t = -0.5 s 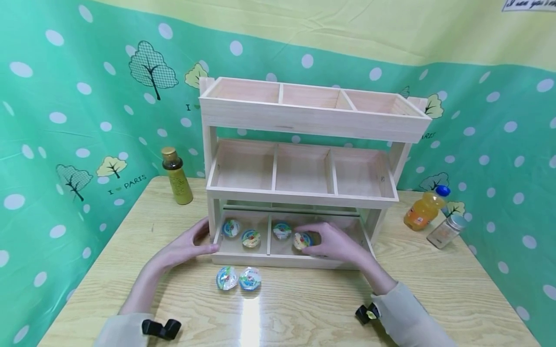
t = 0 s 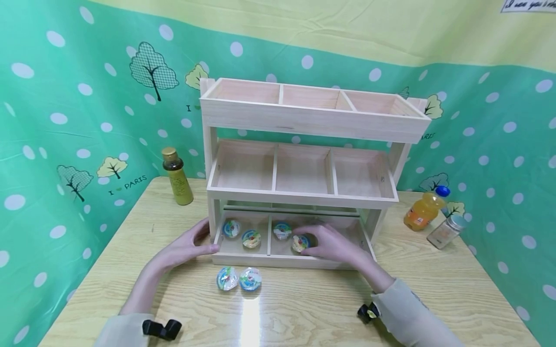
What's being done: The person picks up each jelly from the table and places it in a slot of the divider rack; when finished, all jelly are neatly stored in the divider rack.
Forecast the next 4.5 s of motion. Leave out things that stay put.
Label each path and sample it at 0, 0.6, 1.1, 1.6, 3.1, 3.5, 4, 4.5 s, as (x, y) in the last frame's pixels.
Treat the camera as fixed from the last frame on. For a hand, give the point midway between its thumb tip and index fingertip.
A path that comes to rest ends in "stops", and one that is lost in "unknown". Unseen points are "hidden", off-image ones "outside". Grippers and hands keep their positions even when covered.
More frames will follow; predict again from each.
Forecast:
right hand: (293, 245) (294, 245) (296, 237) (285, 232) (241, 277) (241, 282) stops

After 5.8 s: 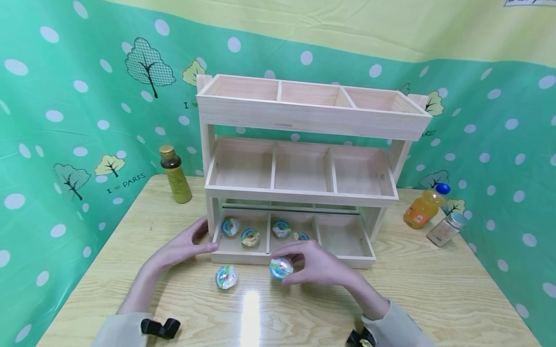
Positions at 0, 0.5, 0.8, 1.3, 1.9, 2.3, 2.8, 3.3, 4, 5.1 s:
blue-lidded jelly cup: (281, 268) (313, 251) (324, 240) (331, 235) (333, 239) (332, 241) stops
right hand: (272, 272) (305, 255) (317, 244) (326, 239) (328, 242) (327, 244) (327, 245) (327, 245) (324, 235) (253, 241)

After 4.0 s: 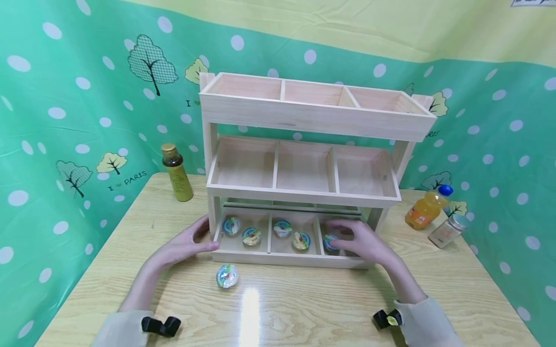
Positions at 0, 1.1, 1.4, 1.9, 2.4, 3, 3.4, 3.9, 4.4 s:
blue-lidded jelly cup: (227, 276) (227, 276) (227, 276) (227, 276) (227, 276) (228, 276) (227, 277) (227, 277) (239, 271)
right hand: (326, 235) (255, 241) (235, 250) (215, 269) (214, 278) (217, 281) (218, 283) (218, 282) (230, 274)

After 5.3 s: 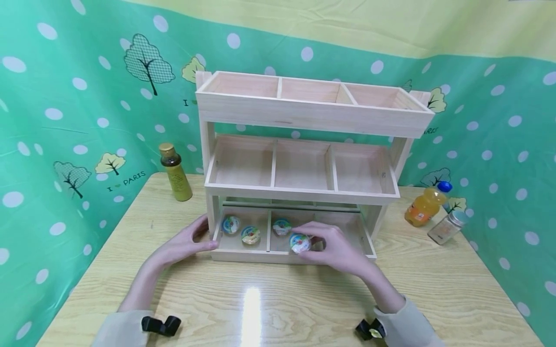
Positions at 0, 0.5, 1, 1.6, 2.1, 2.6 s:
blue-lidded jelly cup: (300, 243) (328, 231) (345, 226) stops
right hand: (292, 246) (322, 234) (340, 229) stops

